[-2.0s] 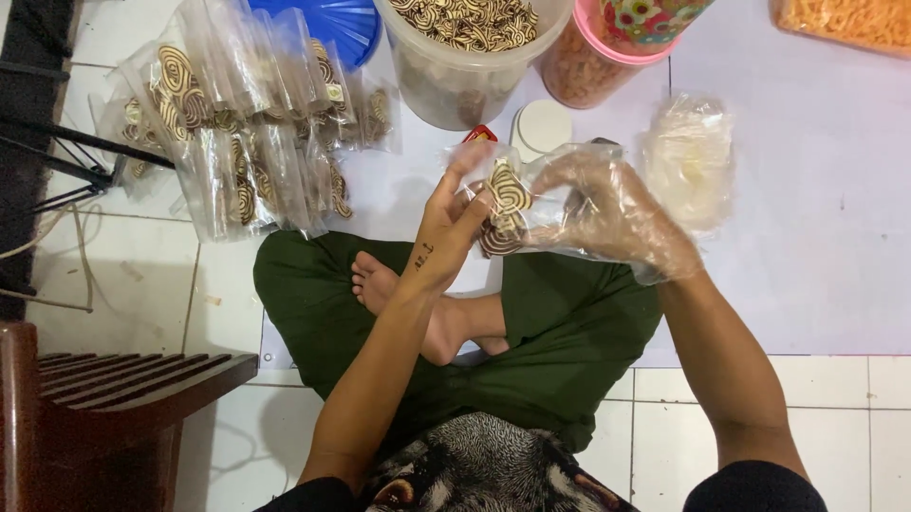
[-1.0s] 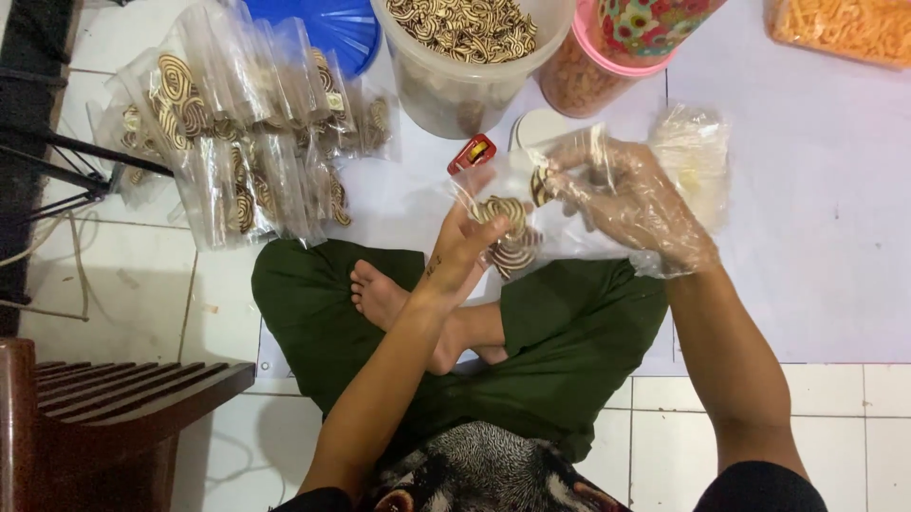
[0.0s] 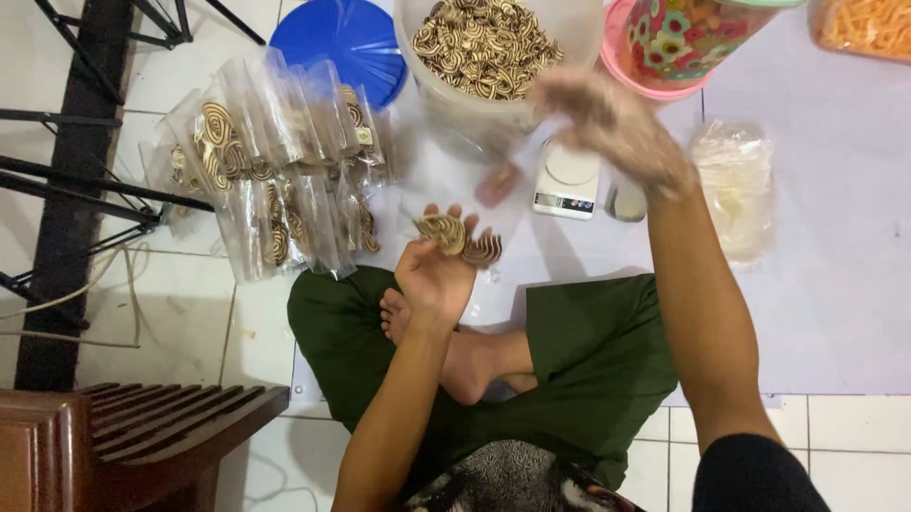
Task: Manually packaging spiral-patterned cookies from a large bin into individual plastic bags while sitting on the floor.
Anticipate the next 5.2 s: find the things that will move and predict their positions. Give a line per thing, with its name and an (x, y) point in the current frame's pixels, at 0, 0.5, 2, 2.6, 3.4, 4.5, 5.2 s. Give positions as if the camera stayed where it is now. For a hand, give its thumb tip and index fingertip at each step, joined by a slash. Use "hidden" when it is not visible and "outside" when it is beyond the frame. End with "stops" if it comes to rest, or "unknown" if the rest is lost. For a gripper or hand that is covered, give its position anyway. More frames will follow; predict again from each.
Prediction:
clear plastic bag of spiral cookies: (460, 239) (552, 231) (513, 277) (523, 254) (503, 253) (531, 254) (579, 249)
left hand: (434, 243)/(434, 207) (484, 242)/(470, 177) (506, 240)/(481, 204) (500, 258)/(495, 227) (483, 245)/(485, 233) (518, 234)/(523, 220) (570, 220)/(571, 215)
right hand: (559, 142)/(541, 77) (585, 199)/(574, 194) (538, 263)/(538, 270) (542, 250)/(546, 258) (624, 204)/(617, 193) (662, 203)/(657, 185) (585, 249)/(586, 241)

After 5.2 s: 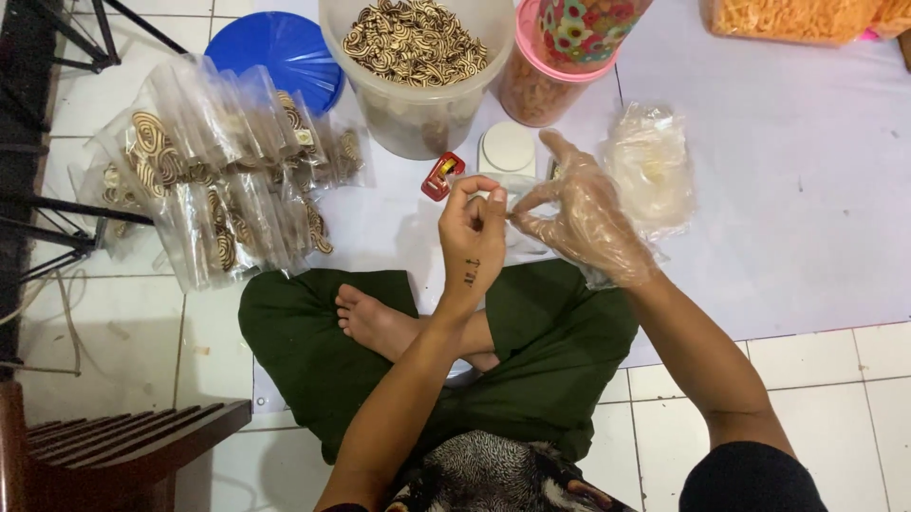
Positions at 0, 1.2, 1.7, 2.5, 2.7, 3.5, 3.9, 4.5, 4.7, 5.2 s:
clear plastic bag of spiral cookies: (512, 222) (474, 202) (478, 213) (473, 202) (484, 188) (509, 155) (553, 212) (536, 186) (531, 182) (522, 189)
small yellow-white label: hidden (504, 204) (494, 211) (477, 221) (473, 223) (502, 173) (513, 188) (531, 214) (537, 209) (511, 216)
left hand: (500, 194)/(501, 190) (491, 225)/(467, 204) (516, 236)/(486, 205) (475, 223)/(466, 199) (440, 218)/(468, 195) (483, 219)/(459, 162) (529, 264)/(472, 164) (486, 173)/(509, 176) (477, 154)/(495, 166) (490, 165)/(488, 152)
right hand: (517, 221)/(517, 213) (522, 213)/(532, 203) (496, 226)/(500, 218) (509, 182)/(505, 168) (543, 139)/(533, 116) (609, 76)/(604, 72) (607, 180)/(553, 195) (599, 195)/(571, 121) (571, 137)/(548, 145) (560, 165)/(546, 161)

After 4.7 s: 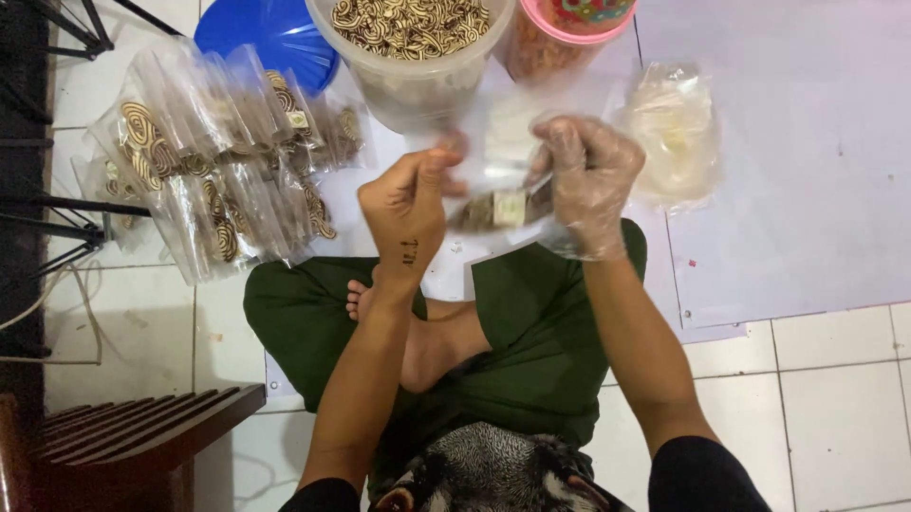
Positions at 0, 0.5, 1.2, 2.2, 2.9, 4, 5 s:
clear plastic bag of spiral cookies: (501, 178) (488, 188) (499, 196) (487, 198) (485, 204) (500, 202) (496, 181)
small yellow-white label: (508, 208) (476, 218) (488, 214) (477, 218) (474, 223) (486, 223) (481, 188)
left hand: (438, 151)/(463, 161) (453, 162)/(451, 148) (421, 174)/(456, 176) (436, 168)/(459, 173) (436, 166)/(452, 154) (437, 162)/(460, 153) (429, 159)/(457, 145)
right hand: (542, 128)/(522, 135) (525, 163)/(514, 157) (566, 157)/(556, 165) (552, 161)/(546, 161) (548, 167)/(543, 158) (567, 163)/(561, 168) (562, 173)/(557, 165)

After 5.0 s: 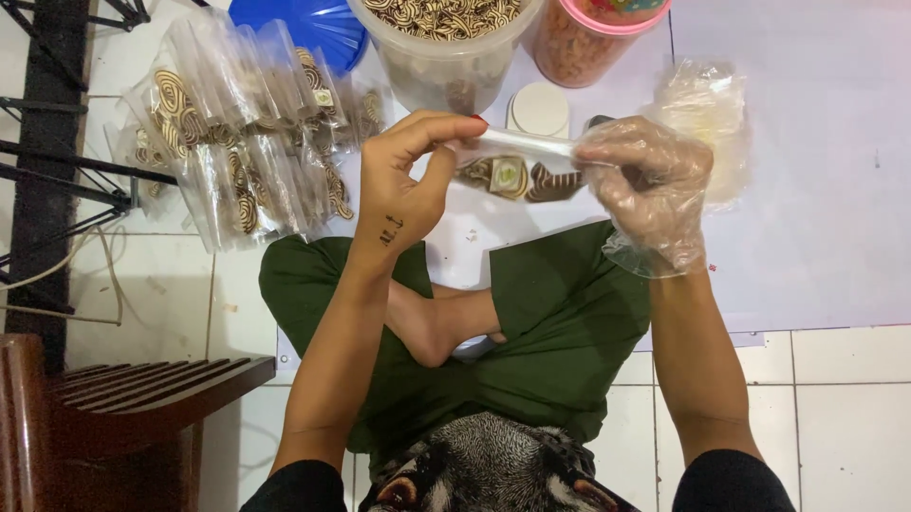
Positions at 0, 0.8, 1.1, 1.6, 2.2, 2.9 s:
clear plastic bag of spiral cookies: (521, 168) (521, 181) (524, 179) (511, 174) (503, 203) (526, 207)
small yellow-white label: (505, 175) (510, 195) (508, 187) (499, 177) (490, 206) (517, 215)
left hand: (456, 143)/(484, 129) (462, 145)/(478, 149) (467, 165)/(482, 155) (459, 142)/(467, 139) (493, 175)/(492, 173) (466, 168)/(478, 160)
right hand: (588, 164)/(584, 155) (595, 148)/(584, 145) (584, 161)/(585, 145) (565, 159)/(573, 143) (534, 184)/(522, 176) (591, 179)/(592, 161)

